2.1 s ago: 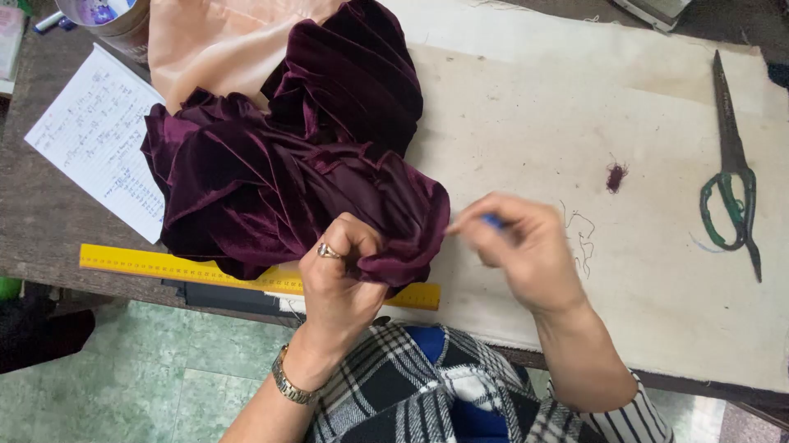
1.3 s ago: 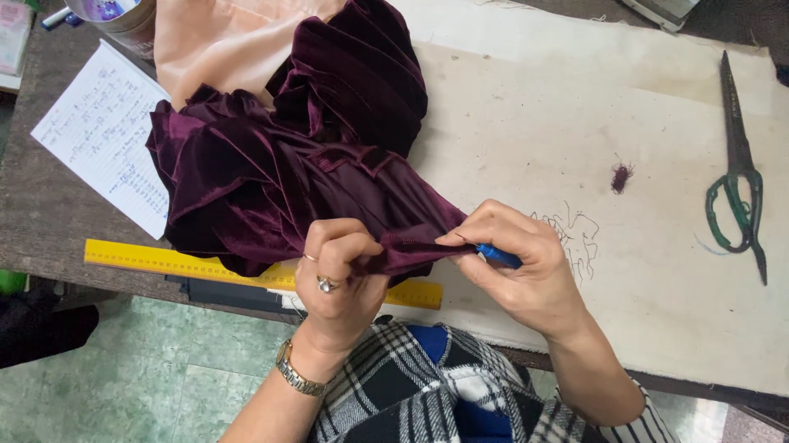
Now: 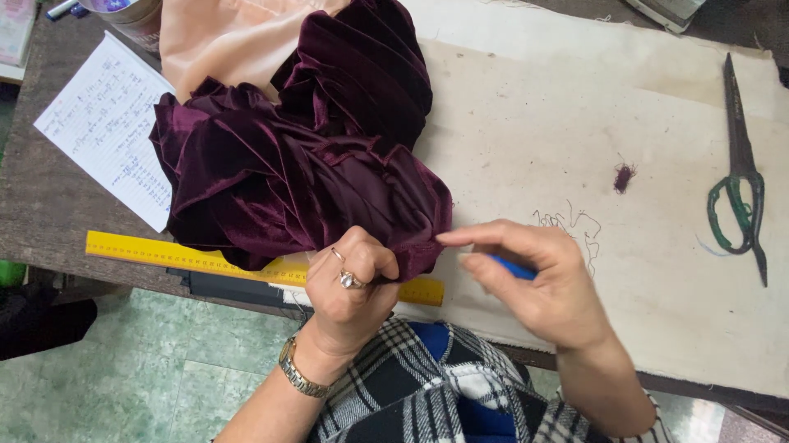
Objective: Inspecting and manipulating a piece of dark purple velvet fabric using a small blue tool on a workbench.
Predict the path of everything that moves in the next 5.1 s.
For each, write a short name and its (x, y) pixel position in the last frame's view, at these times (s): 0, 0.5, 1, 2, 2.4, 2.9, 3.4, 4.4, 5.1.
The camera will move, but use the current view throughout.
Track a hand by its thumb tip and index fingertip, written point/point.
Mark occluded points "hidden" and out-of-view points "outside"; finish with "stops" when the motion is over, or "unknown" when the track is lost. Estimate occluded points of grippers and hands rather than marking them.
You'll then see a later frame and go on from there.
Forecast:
small blue seam ripper: (505, 265) (456, 278) (511, 264) (526, 213) (546, 216) (501, 255) (469, 266) (542, 229) (589, 285)
left hand: (371, 259)/(383, 273) (379, 244)/(386, 276) (376, 248)/(386, 275) (366, 260)/(381, 279) (367, 260)/(380, 278) (370, 256)/(382, 275) (377, 256)/(388, 274) (365, 217)/(332, 249) (392, 241)/(389, 236)
right hand: (460, 265)/(443, 241) (426, 272)/(403, 238) (461, 247)/(439, 226) (481, 210)/(482, 201) (509, 206)/(509, 204) (440, 293)/(452, 229) (427, 259)/(428, 245) (532, 226)/(533, 217) (555, 274)/(553, 285)

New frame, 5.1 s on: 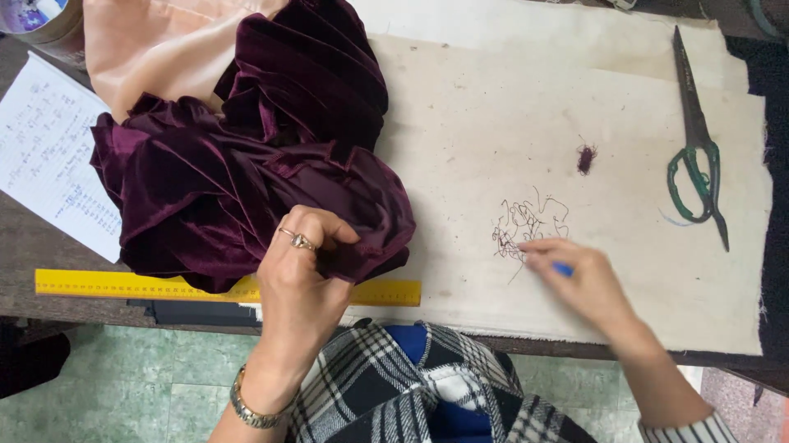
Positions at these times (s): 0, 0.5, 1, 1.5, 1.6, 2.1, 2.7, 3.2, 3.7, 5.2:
dark purple velvet fabric: (261, 166) (252, 172) (251, 177) stops
small blue seam ripper: (560, 268) (478, 247) (474, 218) (443, 289) (442, 289) (443, 288) (431, 287) (426, 287) (424, 286) (444, 280)
left hand: (355, 248)/(349, 245) (339, 264)/(342, 250) (382, 279)/(382, 288) (361, 243)/(338, 288) (361, 243)/(335, 287) (360, 242)/(338, 290) (360, 243)/(342, 287) (359, 241)/(333, 286) (360, 241)/(334, 287) (360, 241)/(326, 290)
right hand: (526, 261)/(526, 272) (435, 241)/(434, 226) (433, 208)/(419, 194) (408, 285)/(389, 255) (408, 284)/(389, 255) (408, 284)/(392, 254) (401, 283)/(385, 255) (399, 284)/(382, 257) (398, 285)/(382, 257) (403, 268)/(389, 248)

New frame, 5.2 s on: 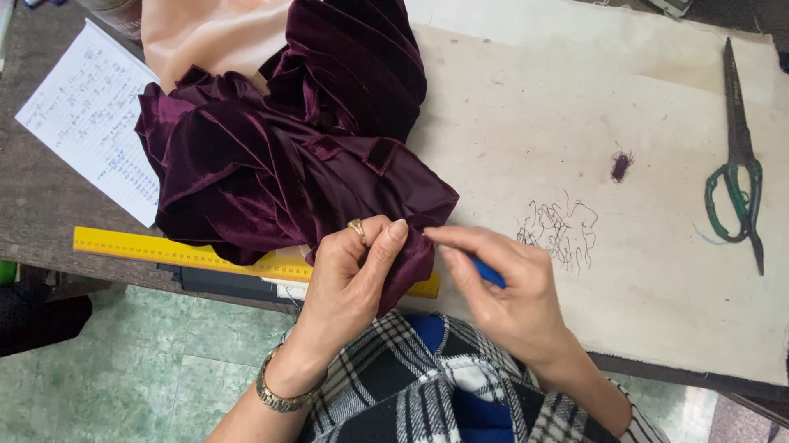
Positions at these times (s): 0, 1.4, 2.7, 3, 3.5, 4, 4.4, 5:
small blue seam ripper: (483, 269) (454, 267) (472, 222) (485, 210) (524, 241) (473, 271) stops
left hand: (402, 223)/(366, 268) (400, 229)/(403, 258) (408, 232)/(401, 237) (401, 234)/(403, 234) (405, 230)/(406, 248) (403, 223)/(397, 246) stops
right hand: (442, 254)/(431, 233) (423, 255)/(422, 257) (431, 225)/(422, 202) (452, 213)/(451, 218) (483, 208)/(455, 189) (436, 261)/(424, 229) stops

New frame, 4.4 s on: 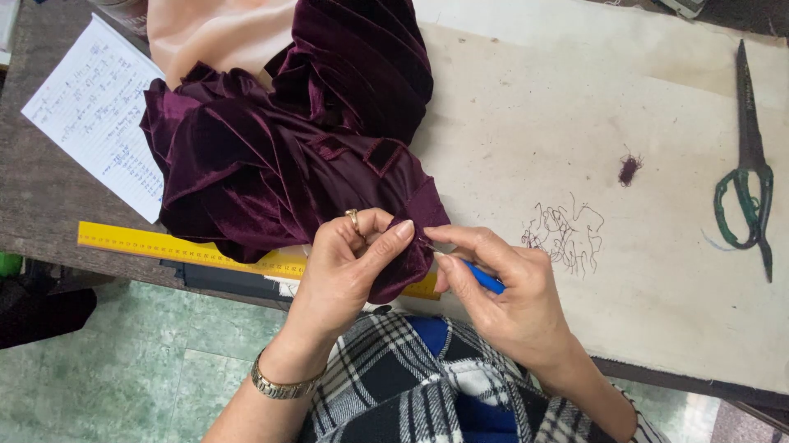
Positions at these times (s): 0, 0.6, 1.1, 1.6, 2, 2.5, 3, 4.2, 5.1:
small blue seam ripper: (477, 273) (477, 273) (480, 275) (479, 273) (482, 275) (479, 275) (478, 277) (490, 260) (502, 263)
left hand: (410, 226)/(400, 250) (410, 228)/(401, 251) (414, 234)/(400, 251) (417, 235)/(406, 251) (418, 233)/(402, 249) (419, 233)/(404, 253) (421, 235)/(412, 252) (417, 227)/(411, 247) (420, 229)/(423, 254)
right hand: (439, 261)/(428, 234) (440, 260)/(427, 235) (441, 263)/(429, 236) (439, 260)/(431, 237) (444, 261)/(430, 233) (438, 262)/(431, 237) (440, 261)/(437, 242) (442, 252)/(447, 254) (445, 255)/(451, 257)

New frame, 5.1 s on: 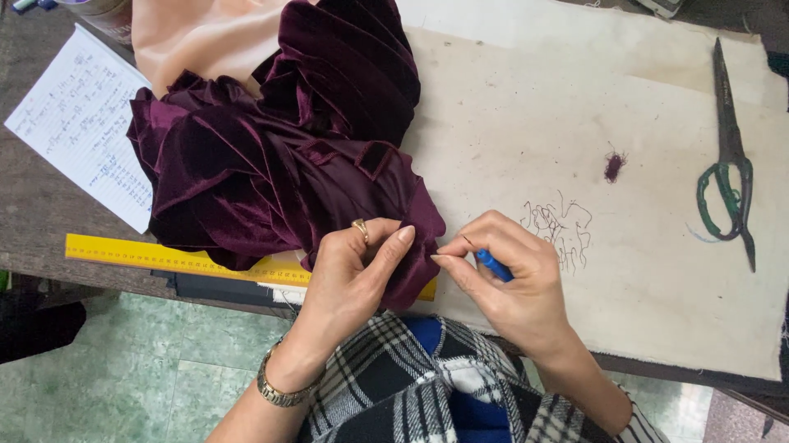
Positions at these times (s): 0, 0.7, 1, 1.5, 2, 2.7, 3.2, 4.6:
dark purple velvet fabric: (293, 155) (309, 149) (320, 143) (310, 153) (286, 161) (295, 141) (291, 144) (290, 147)
small blue seam ripper: (489, 262) (614, 232) (578, 271) (615, 239) (402, 207) (571, 217) (478, 222) (456, 262)
left hand: (409, 231)/(414, 256) (384, 221)/(360, 258) (402, 236)/(400, 240) (386, 241)/(393, 246) (301, 283)/(298, 281) (310, 187)/(324, 202) (378, 200)/(370, 225) (385, 216)/(349, 248)
right hand: (435, 256)/(440, 258) (590, 218)/(595, 219) (573, 267)/(575, 237) (580, 225)/(570, 241) (385, 224)/(375, 223) (531, 206)/(536, 204) (439, 210)/(426, 194) (419, 237)/(406, 204)

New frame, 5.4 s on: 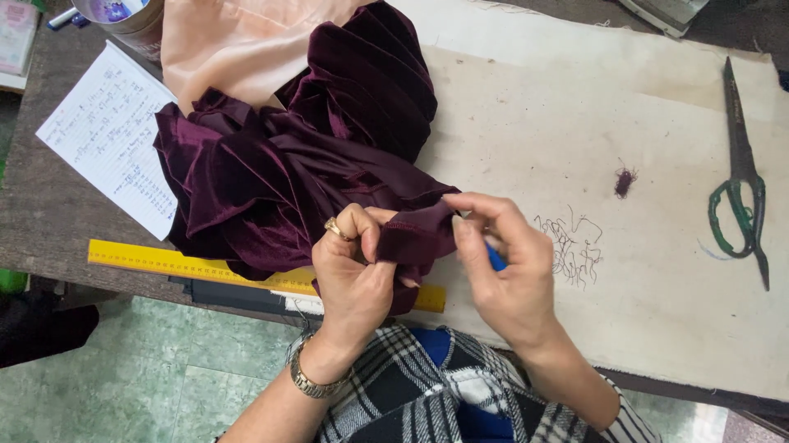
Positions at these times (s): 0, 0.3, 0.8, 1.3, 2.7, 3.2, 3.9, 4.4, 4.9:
small blue seam ripper: (491, 253) (459, 249) (475, 279) (477, 237) (477, 250) (482, 241) (491, 218) (463, 237) (471, 196)
left hand: (414, 228)/(374, 262) (406, 226)/(390, 263) (389, 239)/(392, 230) (412, 229)/(396, 225) (399, 234)/(390, 224) (400, 230)/(392, 227) (403, 231)/(401, 233) (409, 232)/(402, 225) (401, 223)/(379, 232)
right hand: (461, 223)/(447, 198) (421, 239)/(415, 216) (434, 292)/(436, 298) (441, 225)/(433, 209) (414, 257)/(424, 219) (431, 233)/(431, 235) (461, 204)/(455, 211) (418, 232)/(420, 235) (448, 196)/(441, 206)

